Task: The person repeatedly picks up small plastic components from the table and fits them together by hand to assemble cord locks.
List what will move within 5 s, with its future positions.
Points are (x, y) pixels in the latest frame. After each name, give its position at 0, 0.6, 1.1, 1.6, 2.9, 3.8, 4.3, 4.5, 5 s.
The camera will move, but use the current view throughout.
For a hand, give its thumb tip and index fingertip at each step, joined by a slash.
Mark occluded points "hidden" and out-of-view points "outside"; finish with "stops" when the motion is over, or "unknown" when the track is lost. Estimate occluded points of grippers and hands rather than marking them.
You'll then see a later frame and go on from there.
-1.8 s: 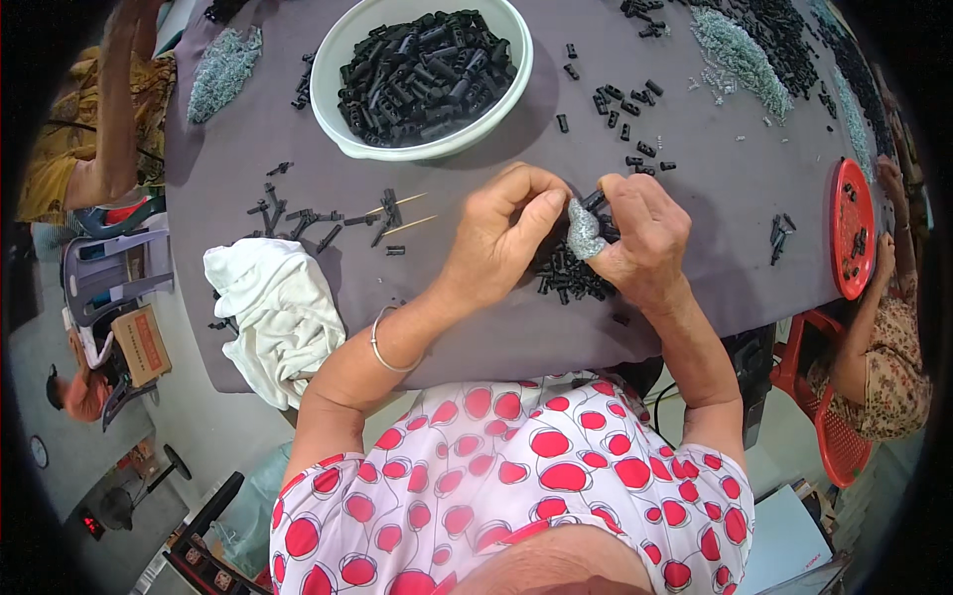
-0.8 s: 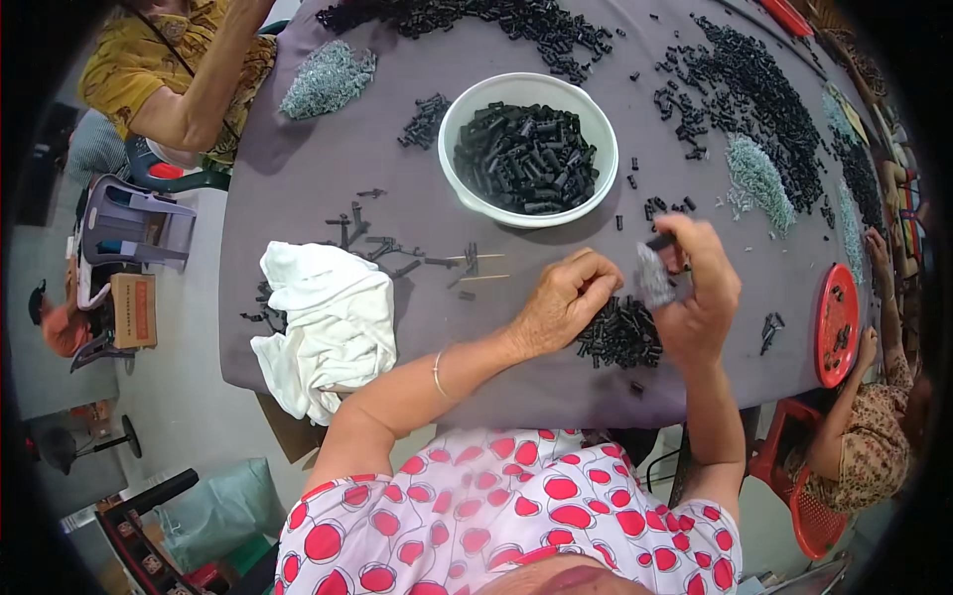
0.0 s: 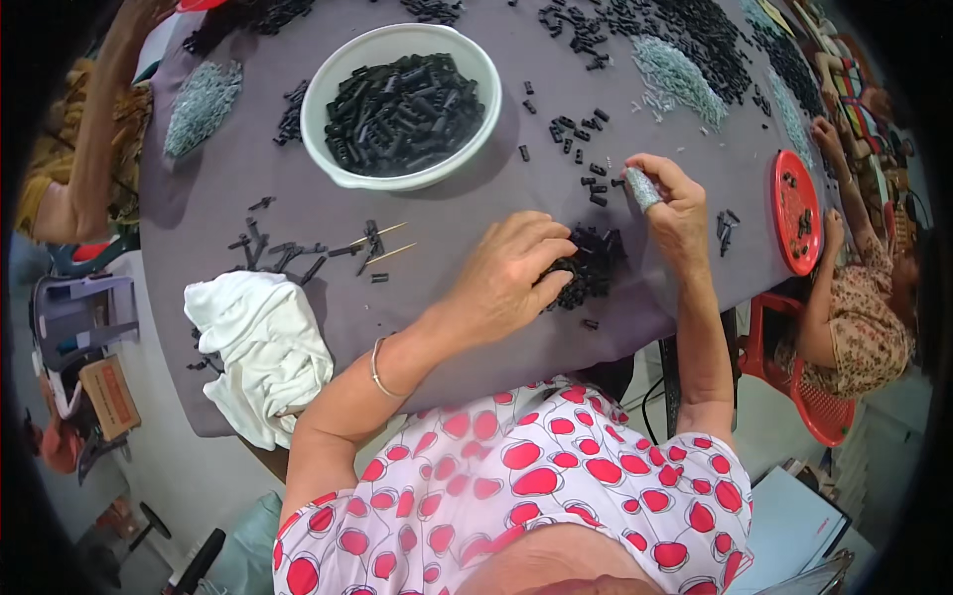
black cord lock barrel: (597, 170) (598, 169) (561, 200) (532, 203) (550, 226) (546, 213) (564, 250) (553, 239) (557, 220)
left hand: (552, 270)/(565, 243) (548, 263)/(547, 239) (539, 226)/(542, 208) (513, 202)/(525, 199) (535, 229)/(545, 218) (532, 214)/(548, 213) (546, 245)/(561, 245) (537, 234)/(553, 237) (546, 220)/(559, 219)
right hand: (637, 184)/(630, 162) (615, 180)/(607, 166) (569, 223)/(576, 200) (629, 186)/(631, 164) (588, 237)/(575, 219) (585, 224)/(572, 193) (578, 260)/(569, 233) (573, 246)/(562, 219) (557, 163)/(539, 137)

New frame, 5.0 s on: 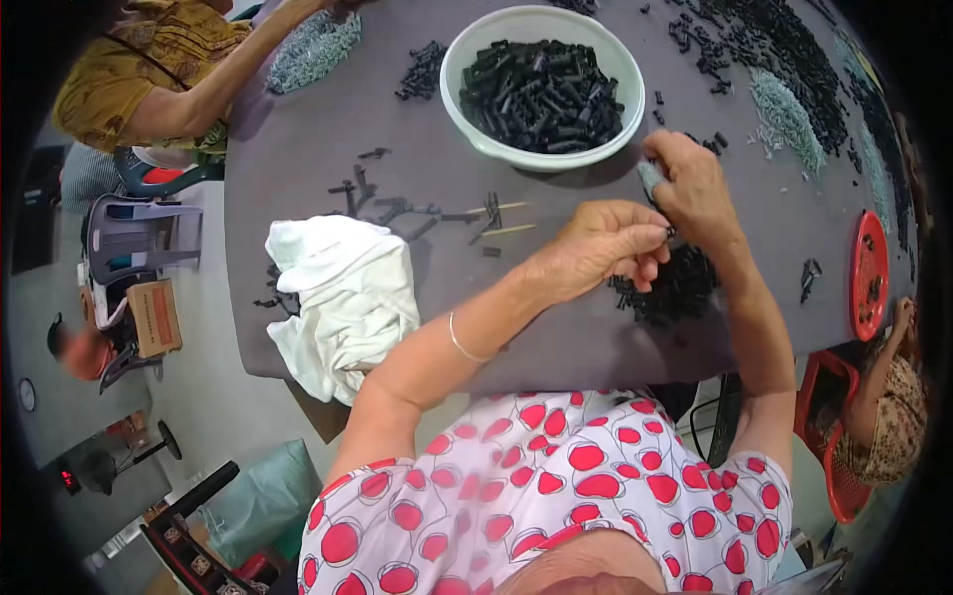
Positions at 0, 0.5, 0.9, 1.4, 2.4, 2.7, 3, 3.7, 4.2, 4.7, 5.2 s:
black cord lock barrel: (670, 232) (642, 236) (654, 219) (658, 228) (641, 226) (647, 218) (658, 223) (657, 239) (656, 231) (652, 249) (660, 240)
black cord lock plunger: (648, 156) (659, 178) (669, 198) (682, 228) (650, 226) (657, 215) (666, 215) (664, 231) (661, 227) hidden hidden
left hand: (655, 229)/(665, 232) (628, 229)/(641, 232) (640, 218)/(650, 222) (648, 232)/(654, 232) (635, 231)/(638, 232) (637, 222)/(642, 227) (641, 218)/(658, 223) (639, 228)/(658, 229) (645, 231)/(654, 234) (647, 232)/(651, 242) (626, 228)/(628, 222)
right hand: (667, 176)/(653, 147) (640, 181)/(630, 158) (671, 189)/(668, 170) (691, 241)/(691, 218) (672, 247)/(659, 221) (661, 241)/(662, 210) (653, 248)/(675, 202) (649, 253)/(673, 213) (643, 259)/(670, 212) (640, 262)/(656, 221) (653, 252)/(672, 220)

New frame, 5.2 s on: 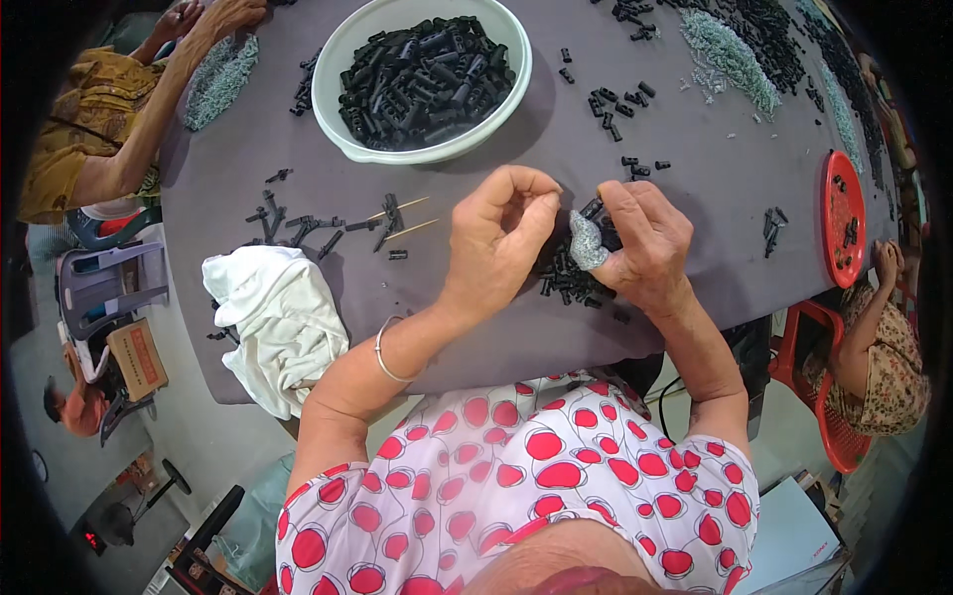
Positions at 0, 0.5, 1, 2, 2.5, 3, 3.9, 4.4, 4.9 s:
black cord lock barrel: (640, 170) (640, 170) (640, 170) (640, 170) (636, 160) (609, 272) (594, 234) (581, 213) (579, 217)
left hand: (547, 201)/(550, 195) (557, 209)/(560, 202) (569, 218)/(570, 205) (569, 236)/(575, 221) (564, 221)/(568, 201) (588, 259)/(589, 261) (568, 240)/(576, 238) (557, 219)/(565, 214) (556, 222)/(563, 215)
right hand: (586, 222)/(600, 185) (593, 222)/(601, 184) (518, 90)/(488, 30) (681, 200)/(670, 172) (646, 176)/(642, 160) (610, 278)/(613, 260) (709, 174)/(711, 150) (719, 112)/(708, 74) (699, 183)/(694, 151)

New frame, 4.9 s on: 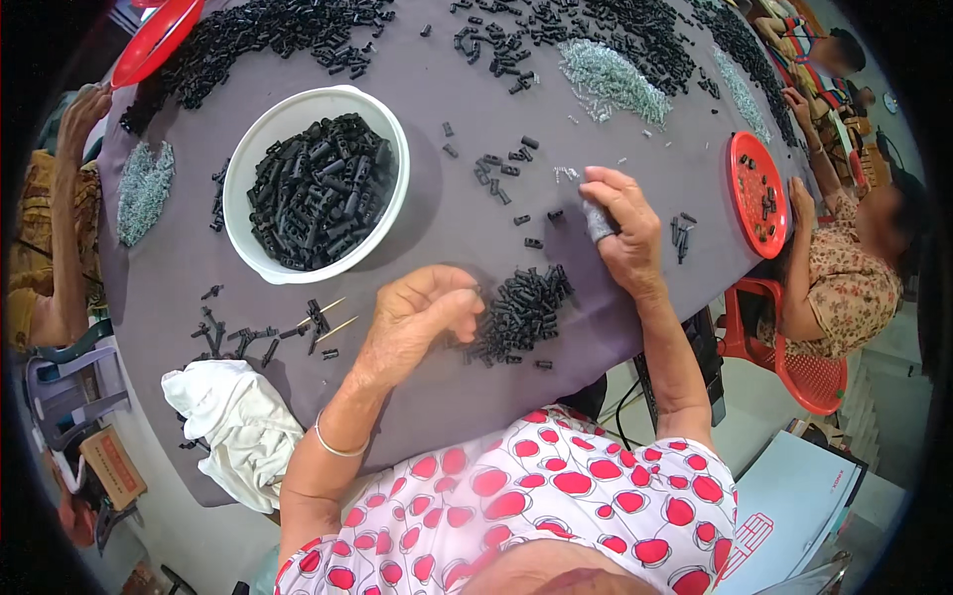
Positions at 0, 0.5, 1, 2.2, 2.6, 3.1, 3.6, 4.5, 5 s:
black cord lock barrel: (479, 293) (483, 295) (486, 281) (480, 286) (484, 282) (490, 274) (498, 280) (470, 272) (488, 274)
black cord lock plunger: (555, 214) (555, 214) (555, 214) (555, 214) (557, 206) (520, 271) (506, 280) (474, 269) (492, 266)
left hand: (465, 295)/(471, 285) (468, 297)/(474, 287) (473, 286)/(478, 275) (464, 289)/(480, 282) (468, 284)/(482, 278) (474, 279)/(488, 275) (482, 288)/(493, 279) (464, 276)/(475, 269) (466, 277)/(491, 268)
right hand: (599, 215)/(588, 188) (586, 192)/(579, 175) (561, 250)/(563, 234) (585, 226)/(561, 197) (579, 221)/(561, 199) (533, 266)/(527, 246) (523, 289)/(522, 260) (494, 287)/(490, 261) (487, 295)/(498, 255)

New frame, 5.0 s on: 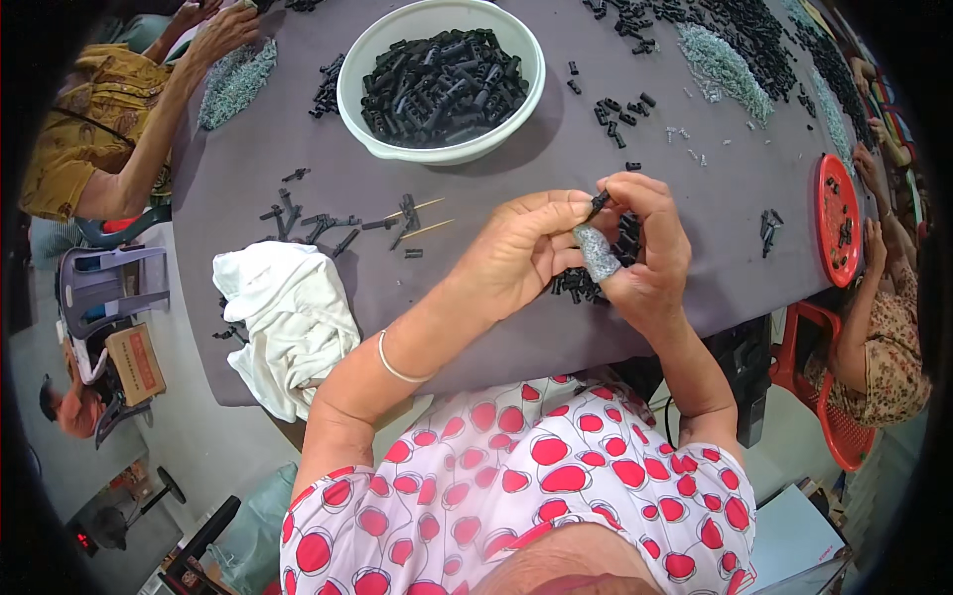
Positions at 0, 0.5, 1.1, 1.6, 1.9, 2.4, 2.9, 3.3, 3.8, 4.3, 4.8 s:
black cord lock barrel: (596, 205) (600, 215) (591, 213) (599, 217) (603, 219) (609, 148) hidden hidden hidden hidden hidden
black cord lock barrel: (638, 190) (638, 190) (638, 190) (638, 190) (638, 190) (638, 190) (638, 190) (638, 190) (627, 187) (582, 206) (565, 189)
left hand: (574, 202)/(598, 202) (584, 215)/(599, 215) (578, 214)/(587, 215) (581, 218)/(585, 221) (562, 205)/(571, 207) (562, 212)/(565, 209) (566, 209)/(567, 200) (567, 222)/(570, 208) (565, 216)/(564, 204) (563, 204)/(573, 199) (559, 197)/(564, 191)
right hand: (588, 230)/(611, 186) (591, 238)/(606, 198) (589, 240)/(597, 193) (581, 242)/(592, 200) (598, 234)/(611, 200) (601, 171)/(601, 123) (652, 135)/(640, 102) (685, 219)/(678, 190) (635, 211)/(638, 189) (584, 244)/(599, 214) (670, 150)/(670, 139)

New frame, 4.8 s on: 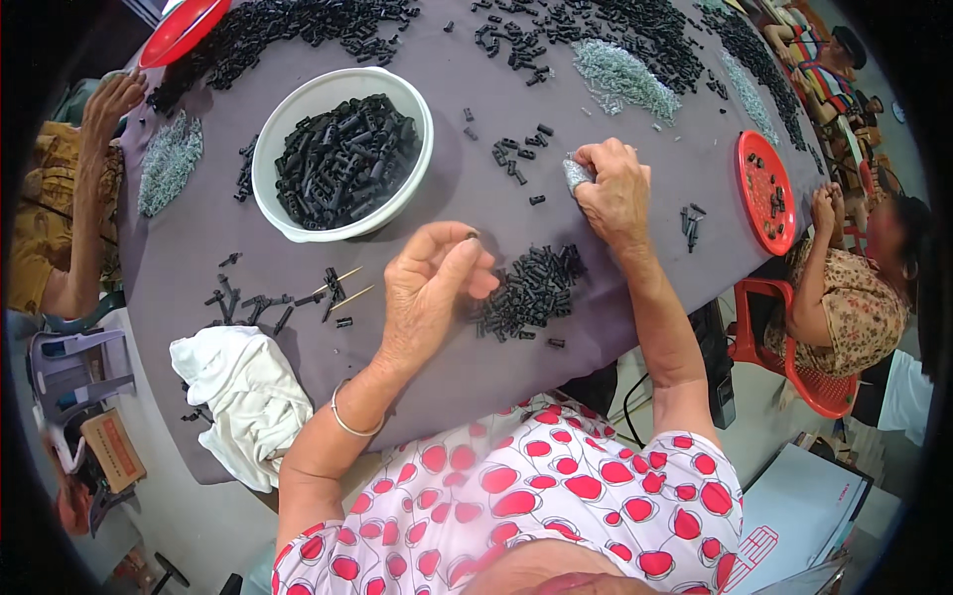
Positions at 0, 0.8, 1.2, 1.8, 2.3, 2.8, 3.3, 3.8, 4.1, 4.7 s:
black cord lock barrel: (472, 237) (506, 253) (506, 250) (497, 256) (499, 247) (522, 258) (517, 260) (507, 256) (504, 255) (497, 249)
black cord lock plunger: (536, 199) (536, 199) (536, 199) (536, 199) (533, 196) (529, 255) (522, 256) (512, 255) (508, 254) (499, 247)
left hand: (468, 244)/(474, 237) (496, 262)/(501, 248) (496, 258)/(505, 247) (483, 266)/(496, 254) (485, 253)/(496, 247) (508, 267)/(517, 257) (505, 268)/(514, 258) (500, 266)/(504, 256) (498, 266)/(500, 256) (486, 259)/(488, 251)
right hand: (579, 171)/(577, 159) (544, 260)/(527, 244) (556, 256)/(535, 233) (579, 212)/(556, 187) (547, 212)/(536, 193) (559, 261)/(544, 233) (551, 265)/(537, 240) (541, 268)/(529, 241) (536, 268)/(525, 242) (530, 253)/(513, 236)

